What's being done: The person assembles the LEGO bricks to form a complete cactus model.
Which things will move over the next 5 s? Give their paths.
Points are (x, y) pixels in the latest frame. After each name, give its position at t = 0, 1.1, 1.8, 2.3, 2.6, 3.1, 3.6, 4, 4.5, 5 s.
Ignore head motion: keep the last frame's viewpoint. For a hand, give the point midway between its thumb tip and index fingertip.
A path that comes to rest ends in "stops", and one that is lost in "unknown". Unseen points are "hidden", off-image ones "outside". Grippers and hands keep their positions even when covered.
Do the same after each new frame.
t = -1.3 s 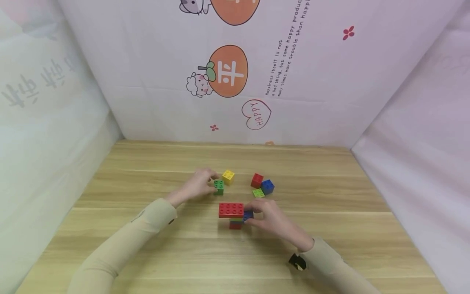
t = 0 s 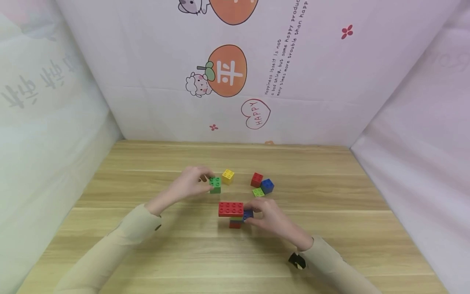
green square LEGO brick: (215, 185) (215, 201) (217, 203) (218, 203) (216, 203) (219, 203) (220, 203) (221, 202) (218, 202) (217, 203)
left hand: (219, 184) (218, 199) (220, 202) (220, 203) (220, 203) (223, 203) (225, 203) (226, 203) (224, 203) (222, 203)

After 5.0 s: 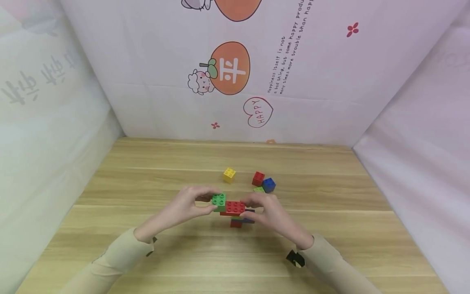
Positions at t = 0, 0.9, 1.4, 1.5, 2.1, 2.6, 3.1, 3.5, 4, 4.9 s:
left hand: (224, 203) (226, 201) (228, 204) (229, 204) (233, 211) (233, 211) (233, 212) (234, 212) stops
right hand: (245, 210) (244, 210) (245, 210) (245, 210) (245, 210) (256, 200) (267, 196) (270, 197) (269, 195) (264, 197)

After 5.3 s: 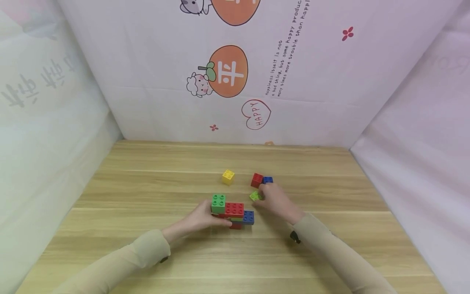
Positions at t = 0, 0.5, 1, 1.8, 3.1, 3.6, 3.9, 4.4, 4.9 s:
lime green flat LEGO brick: (255, 196) (257, 199) (257, 200) (259, 208) (255, 215) stops
right hand: (260, 201) (263, 203) (264, 202) (263, 209) (258, 216) (258, 216) (257, 217) (258, 216) (265, 199)

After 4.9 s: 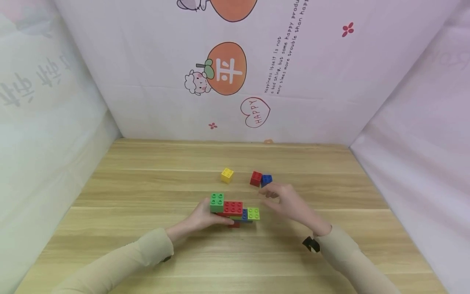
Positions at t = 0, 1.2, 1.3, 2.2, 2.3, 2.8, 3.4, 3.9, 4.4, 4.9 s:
blue square LEGO brick: (267, 180) (267, 182) (267, 182) (267, 188) (268, 189) (265, 193) (265, 198) (262, 206) (260, 208) (261, 209)
right hand: (264, 198) (274, 179) (274, 180) (275, 186) (275, 187) (272, 192) (271, 198) (269, 204) (267, 207) (267, 208)

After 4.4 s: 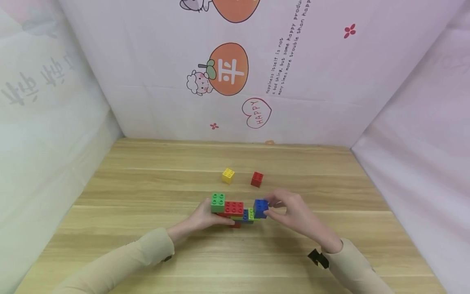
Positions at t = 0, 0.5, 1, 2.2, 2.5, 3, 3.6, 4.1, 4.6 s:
right hand: (268, 207) (267, 208) (267, 210) (265, 209) (265, 209) (265, 209) (270, 193) (270, 180) (267, 178)

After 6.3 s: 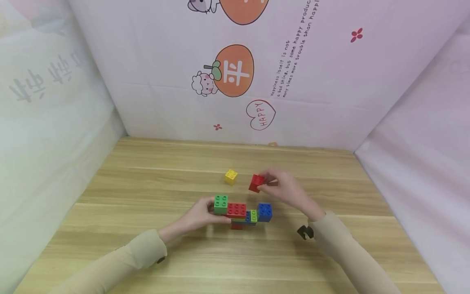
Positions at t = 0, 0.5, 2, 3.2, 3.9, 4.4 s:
red square LEGO brick: (256, 183) (252, 189) (242, 205) stops
right hand: (262, 184) (257, 190) (247, 206) stops

